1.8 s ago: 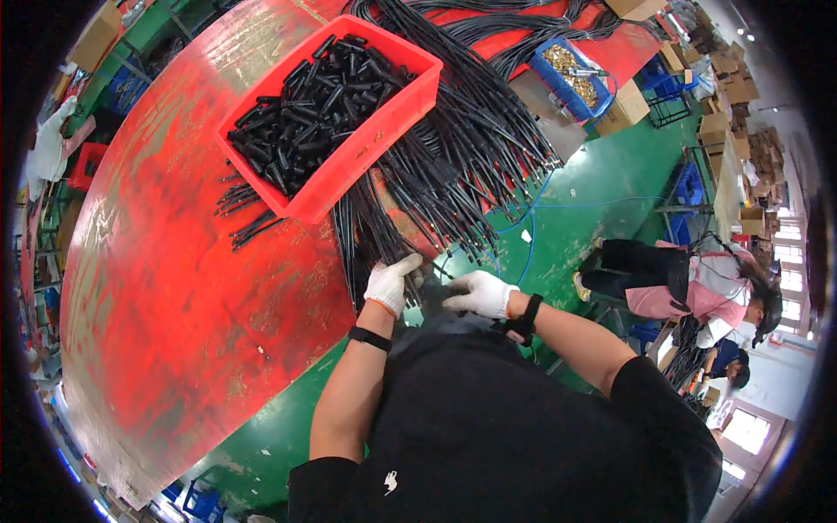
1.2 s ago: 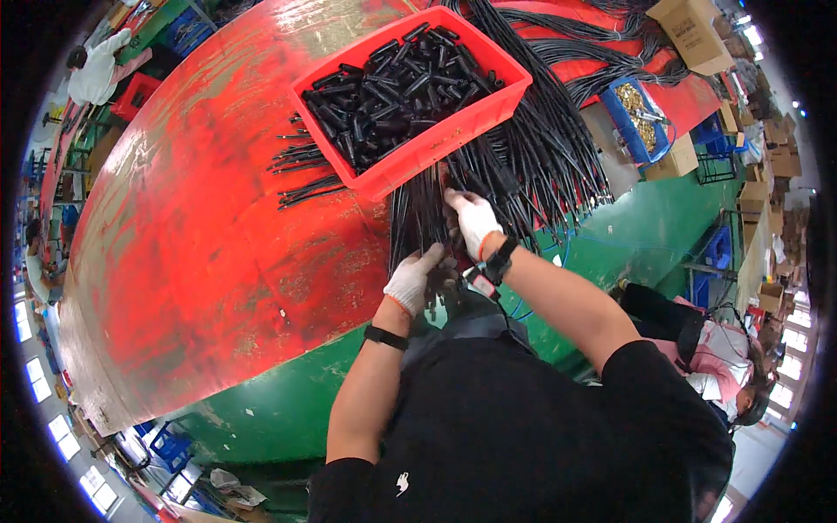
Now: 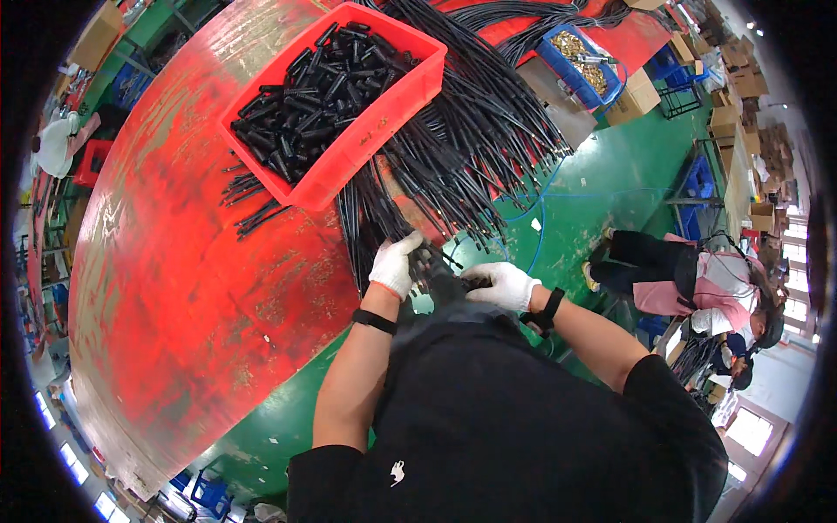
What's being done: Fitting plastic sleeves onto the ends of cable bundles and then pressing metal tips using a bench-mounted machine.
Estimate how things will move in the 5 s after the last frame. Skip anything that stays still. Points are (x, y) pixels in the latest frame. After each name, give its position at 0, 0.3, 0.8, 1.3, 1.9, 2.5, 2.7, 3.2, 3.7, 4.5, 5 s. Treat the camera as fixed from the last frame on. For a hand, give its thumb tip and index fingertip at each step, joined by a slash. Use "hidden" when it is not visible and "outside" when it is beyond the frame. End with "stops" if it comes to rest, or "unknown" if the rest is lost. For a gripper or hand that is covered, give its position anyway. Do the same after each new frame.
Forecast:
bundle of black cables: (374, 220) (374, 219) (364, 221) (380, 226) (379, 224) (381, 217) (377, 221) (370, 212) (371, 209) (370, 212) (365, 205)
few black plastic sleeves: (473, 282) (472, 284) (395, 191) hidden hidden hidden hidden hidden hidden hidden hidden
handful of black plastic sleeves: hidden hidden hidden hidden (265, 125) (296, 138) (303, 121) (333, 54) (420, 216) (420, 232) (428, 209)
left hand: (417, 234)/(420, 233) (421, 234)/(419, 235) (389, 240)/(394, 238) (394, 259)/(393, 259) (401, 252)/(400, 252) (403, 247)/(404, 245) (401, 248)/(402, 248) (388, 237)/(397, 243) (385, 217)/(402, 226) (400, 232)/(404, 229) (403, 226)/(401, 215)
right hand: (470, 298)/(463, 276) (465, 294)/(459, 284) (384, 203)/(394, 191) (466, 130)/(448, 123) (271, 150)/(268, 114) (312, 145)/(294, 134) (319, 128)/(298, 119) (317, 74)/(315, 64) (426, 240)/(416, 217) (427, 258)/(419, 233) (411, 213)/(414, 208)

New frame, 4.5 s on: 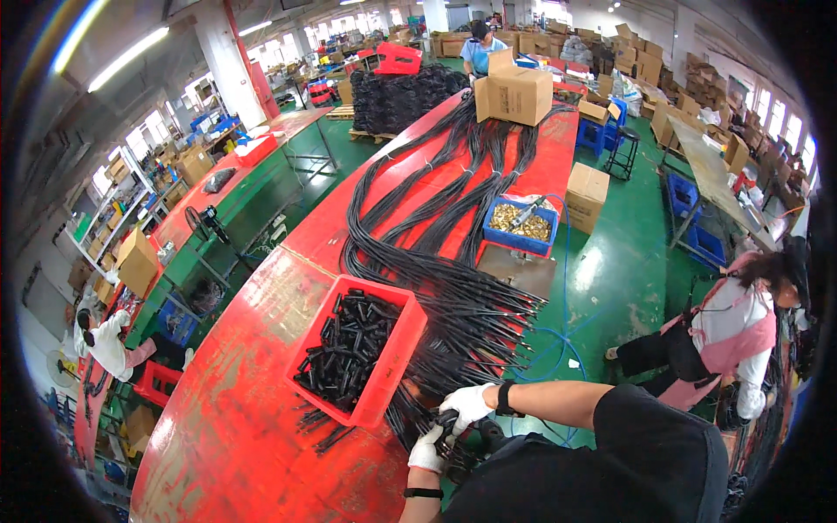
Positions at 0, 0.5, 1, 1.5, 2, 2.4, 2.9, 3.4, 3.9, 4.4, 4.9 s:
handful of black plastic sleeves: (447, 420) (446, 403) (457, 402) (491, 427) (471, 427) (432, 402) (457, 409) (473, 433) (479, 434) (477, 435) (434, 420)
left hand: (438, 425)/(440, 422) (438, 420)/(434, 414) (432, 429)/(442, 426) (439, 422)/(440, 424) (444, 422)/(442, 423) (420, 429)/(434, 430) (427, 424)/(436, 425) (433, 420)/(436, 422) (439, 421)/(440, 422) (442, 423)/(441, 424) (424, 427)/(434, 428)
right hand: (458, 435)/(448, 421) (433, 410)/(439, 406) (448, 410)/(450, 411) (490, 444)/(494, 441) (464, 442)/(471, 441) (423, 416)/(432, 410) (452, 425)/(454, 423) (475, 452)/(480, 447) (471, 454)/(477, 456) (471, 451)/(481, 443) (431, 435)/(438, 431)

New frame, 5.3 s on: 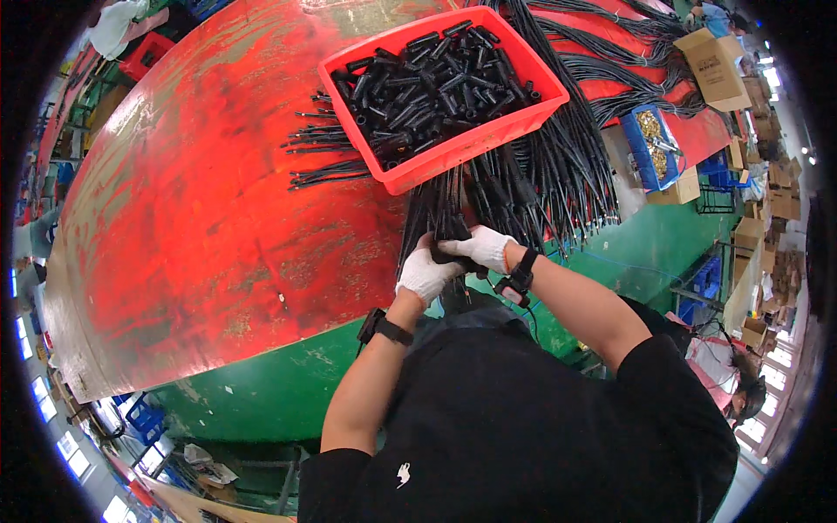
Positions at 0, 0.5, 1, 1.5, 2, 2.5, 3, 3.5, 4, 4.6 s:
handful of black plastic sleeves: (454, 239) (495, 249) (494, 224) (514, 260) (522, 284) (505, 280) (492, 280) (496, 279) (482, 227) (496, 209)
left hand: (465, 266)/(438, 234) (443, 215)/(424, 195) (447, 219)/(454, 220) (469, 225)/(463, 227) (469, 221)/(469, 226) (480, 227)/(476, 228) (472, 232)/(470, 233) (476, 229)/(472, 231) (466, 230)/(466, 236) (491, 249)/(475, 220)
right hand: (441, 249)/(449, 257) (479, 258)/(472, 253) (475, 226)/(469, 220) (503, 275)/(505, 276) (515, 307)/(516, 305) (499, 302)/(501, 298) (489, 306)/(487, 303) (488, 304)/(490, 298) (476, 253)/(464, 241) (479, 214)/(477, 209)

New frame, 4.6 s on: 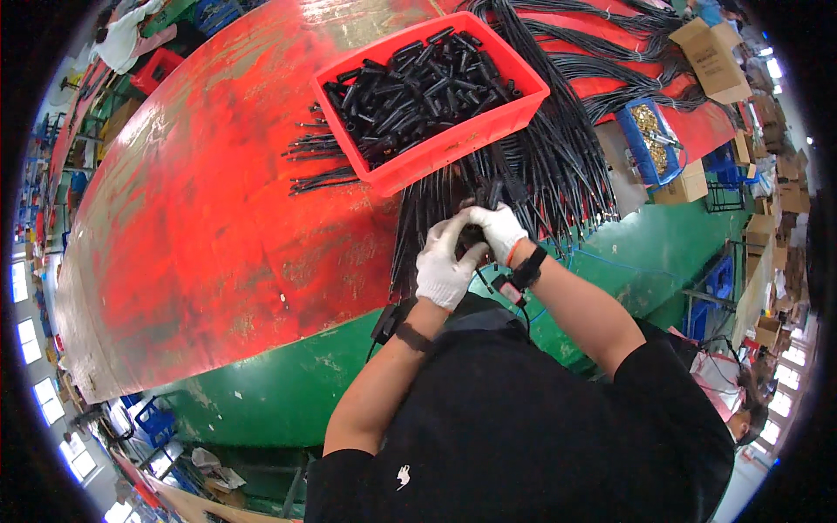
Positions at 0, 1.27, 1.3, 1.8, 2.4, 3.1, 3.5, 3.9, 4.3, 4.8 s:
bundle of black cables: (429, 209) (428, 223) (427, 224) (407, 214) (422, 222) (424, 226) (425, 226) (423, 224) stops
handful of black plastic sleeves: (484, 207) (522, 265) (522, 265) (519, 255) (495, 267) (478, 310) (467, 315) (461, 285) (451, 227) (447, 249)
left hand: (478, 245)/(460, 217) (467, 243)/(441, 225) (471, 241)/(444, 224) (415, 240)/(392, 233) (416, 224)/(430, 229) (432, 236)/(437, 241) (436, 238)/(440, 240) (437, 237)/(440, 240) (420, 232)/(422, 239) (429, 232)/(431, 239)
right hand: (467, 212)/(465, 208) (508, 268)/(506, 270) (507, 268)/(506, 269) (504, 256)/(504, 257) (479, 270)/(480, 268) (461, 328)/(462, 323) (452, 336)/(457, 333) (444, 294)/(448, 296) (433, 225)/(438, 226) (433, 260)/(437, 253)

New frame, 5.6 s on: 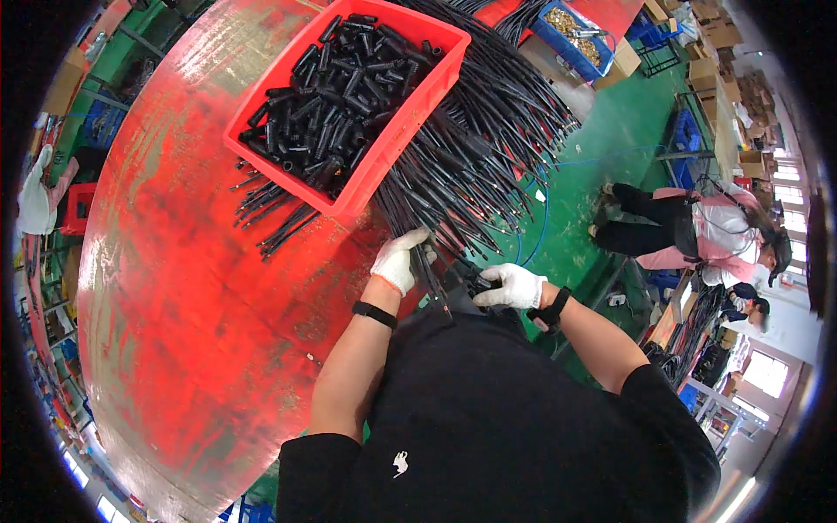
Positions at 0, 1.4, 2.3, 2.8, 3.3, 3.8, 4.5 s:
handful of black plastic sleeves: (480, 284) (440, 239) (480, 294) (477, 296) (457, 272) (410, 212) (430, 247)
left hand: (423, 229)/(427, 230) (417, 234)/(417, 231) (425, 243)/(425, 236) (426, 242)/(423, 234) (431, 245)/(425, 239) (405, 242)/(409, 243) (415, 240)/(420, 233)
right hand: (479, 302)/(478, 295) (433, 255)/(434, 233) (484, 317)/(481, 300) (478, 319)/(485, 309) (462, 295)/(468, 286) (402, 211)/(402, 214) (430, 262)/(430, 240)

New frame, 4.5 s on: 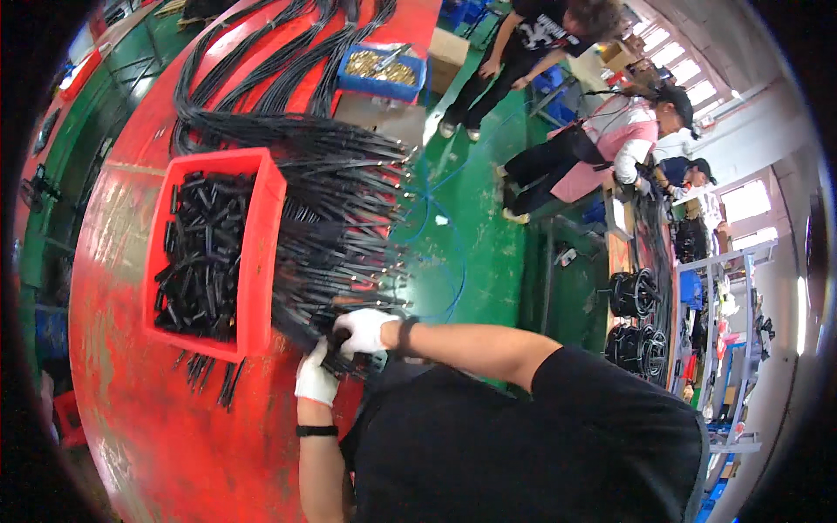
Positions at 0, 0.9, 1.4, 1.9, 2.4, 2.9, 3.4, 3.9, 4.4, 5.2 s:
bundle of black cables: (301, 327) (305, 337) (298, 335) (306, 338) (306, 334) (305, 335) (295, 335) (309, 334) (314, 339) (312, 327)
handful of black plastic sleeves: (340, 339) (383, 349) (317, 323) (359, 326) (386, 355) (377, 353) (310, 322) hidden hidden hidden
left hand: (326, 340)/(329, 331) (328, 340)/(328, 334) (307, 346)/(317, 340) (324, 346)/(325, 340) (329, 339)/(325, 333) (331, 340)/(326, 334) (315, 351)/(318, 345) (323, 351)/(328, 349) (323, 349)/(328, 345) (325, 340)/(328, 341)
right hand: (345, 352)/(338, 332) (389, 369)/(379, 354) (314, 336)/(311, 316) (355, 337)/(339, 316) (398, 370)/(384, 351) (382, 368)/(378, 354) (308, 334)/(310, 316) (418, 259)/(403, 250) (229, 271)/(223, 224) (242, 276)/(219, 264)

